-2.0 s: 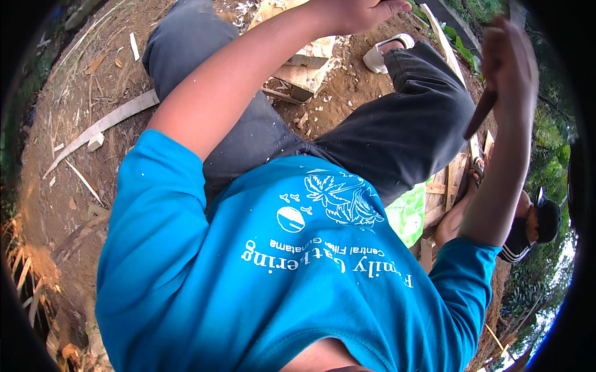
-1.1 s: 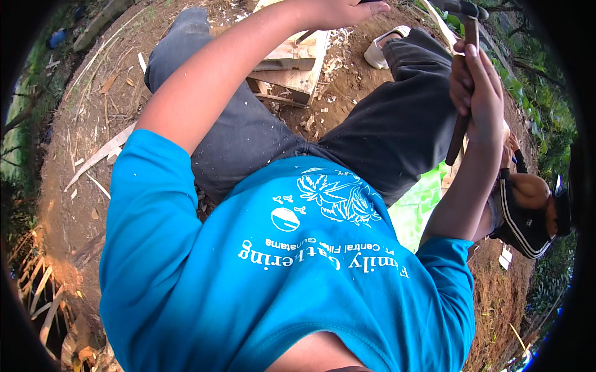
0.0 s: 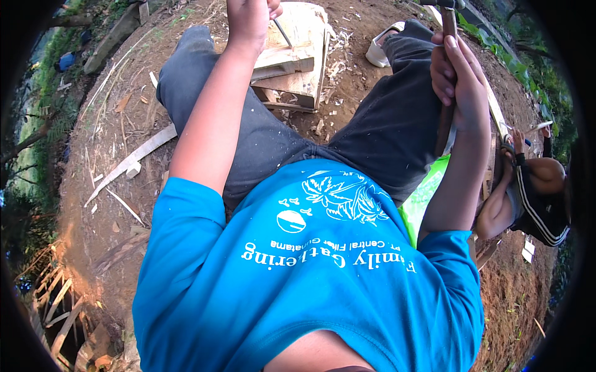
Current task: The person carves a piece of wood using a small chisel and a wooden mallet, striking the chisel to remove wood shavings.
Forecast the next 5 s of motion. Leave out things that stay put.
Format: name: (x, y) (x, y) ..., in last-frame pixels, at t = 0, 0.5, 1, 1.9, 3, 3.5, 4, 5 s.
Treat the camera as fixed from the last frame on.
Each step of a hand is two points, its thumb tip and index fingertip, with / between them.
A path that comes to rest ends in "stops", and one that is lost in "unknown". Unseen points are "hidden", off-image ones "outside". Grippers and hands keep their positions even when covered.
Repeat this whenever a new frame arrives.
hammer with wooden handle: (449, 65) (432, 12) (448, 29) (474, 64) hidden (494, 50) (495, 63) (487, 64)
blue-handled chisel: (272, 17) outside (277, 4) (270, 16) (317, 5) (331, 3) (353, 2) (369, 10)
left hand: outside outside outside outside outside outside (362, 5)/outside (383, 26)/(375, 14)
right hand: (450, 39)/(429, 37) outside outside outside/(425, 5) outside unknown

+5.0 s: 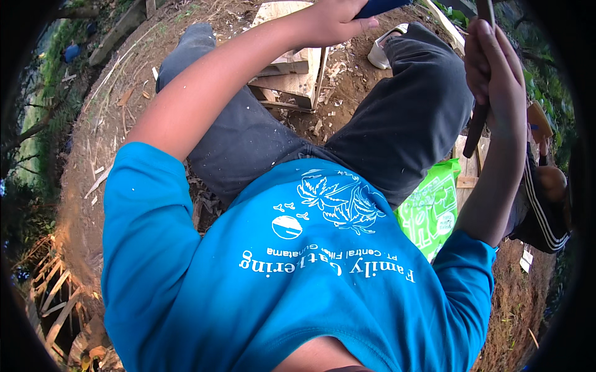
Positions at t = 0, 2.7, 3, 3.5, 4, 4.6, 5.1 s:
hammer with wooden handle: (484, 65) outside (436, 1) (453, 43) (511, 86) (461, 42) (479, 67)
blue-handled chisel: (363, 9) (270, 5) (235, 20) (251, 15) (275, 8) (288, 8) (325, 6)
left hand: (377, 26)/(370, 14) outside outside outside/(246, 2) outside outside (350, 2)/outside

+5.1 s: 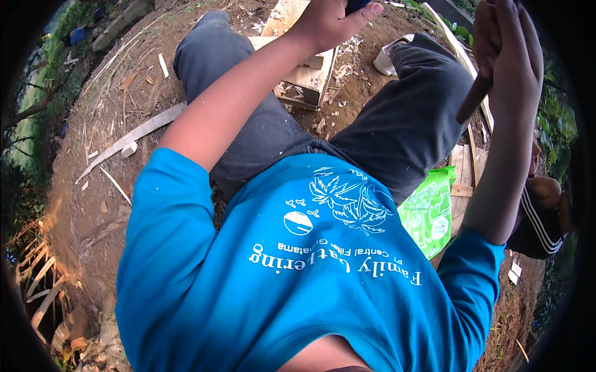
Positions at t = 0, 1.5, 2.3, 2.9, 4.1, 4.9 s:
hammer with wooden handle: (487, 70) (408, 34) (431, 38) (413, 10) (407, 4) (405, 6)
blue-handled chisel: (350, 7) (367, 17) (393, 32) (367, 9) (364, 3) (362, 6)
narrow notched wood piece: (305, 61) hidden (292, 70) stops
left hand: (374, 7)/outside (372, 36)/outside (289, 78)/(289, 51) (370, 31)/(368, 7) (366, 19)/(369, 7) (369, 19)/(368, 8)
right hand: outside/(462, 8) (382, 3)/(389, 3) (410, 13)/(417, 17) outside outside outside

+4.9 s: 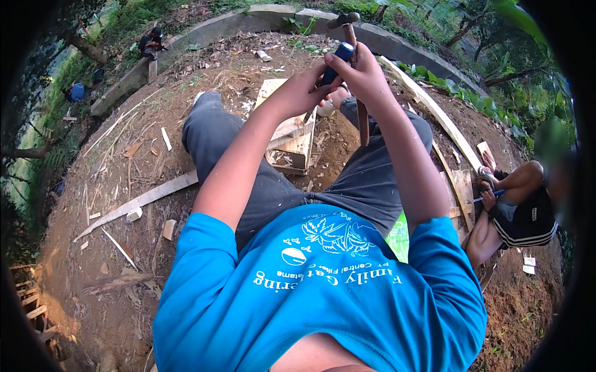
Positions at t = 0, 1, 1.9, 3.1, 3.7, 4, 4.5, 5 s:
hammer with wooden handle: (357, 70) (416, 78) (435, 94) (418, 126) (420, 101) (403, 88) (403, 92) (422, 113)
blue-handled chisel: (328, 77) (329, 85) (340, 86) (306, 92) (315, 85) (320, 82) (314, 89) (346, 101)
left hand: (334, 87)/(333, 77) (337, 93)/(336, 85) (346, 93)/(345, 81) (313, 81)/(312, 76) (333, 87)/(328, 77) (332, 84)/(330, 74) (328, 85)/(324, 71) (349, 107)/(345, 102)
right hand: (325, 57)/(338, 56) (405, 59)/(400, 71) (430, 77)/(425, 90) (415, 109)/(405, 116) (418, 25)/(412, 31) (393, 55)/(388, 61) (397, 64)/(393, 76) (417, 94)/(409, 102)

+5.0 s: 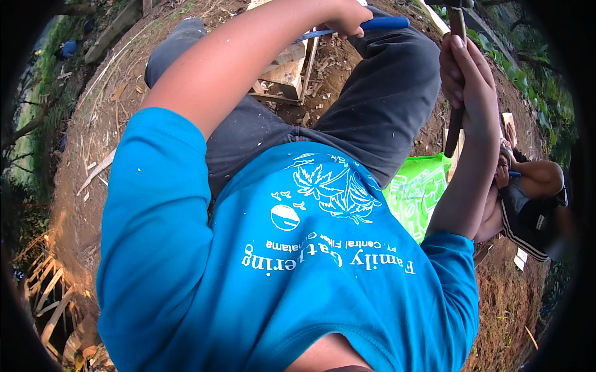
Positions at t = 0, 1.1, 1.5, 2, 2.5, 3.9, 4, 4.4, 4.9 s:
hammer with wooden handle: (458, 65) (427, 76) (439, 53) (436, 30) outside (456, 55) (455, 37) (461, 13) hidden
blue-handled chisel: (354, 27) (269, 3) (272, 1) outside (282, 2) (255, 6) (250, 7) (256, 3) (261, 5)
left hand: (357, 35)/(353, 28) outside (276, 3)/outside (281, 8)/outside (281, 8)/outside (274, 6)/(271, 7) (270, 5)/(266, 7) (271, 2)/(271, 4) (274, 5)/(270, 7)
right hand: (455, 39)/(442, 46) (426, 51)/(410, 61) outside/(405, 1) unknown

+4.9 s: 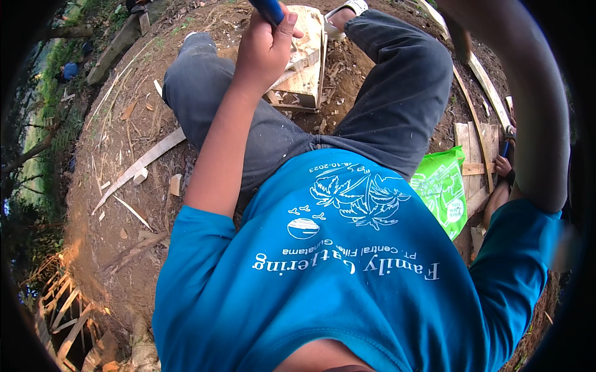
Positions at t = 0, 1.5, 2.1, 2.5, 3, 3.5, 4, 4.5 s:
hammer with wooden handle: hidden (439, 59) (439, 54) (463, 51) (460, 49) outside outside outside
blue-handled chisel: (276, 19) (270, 10) (291, 4) outside (294, 1) outside outside outside
left hand: (289, 18)/(284, 20) outside outside outside outside outside outside (346, 2)/outside

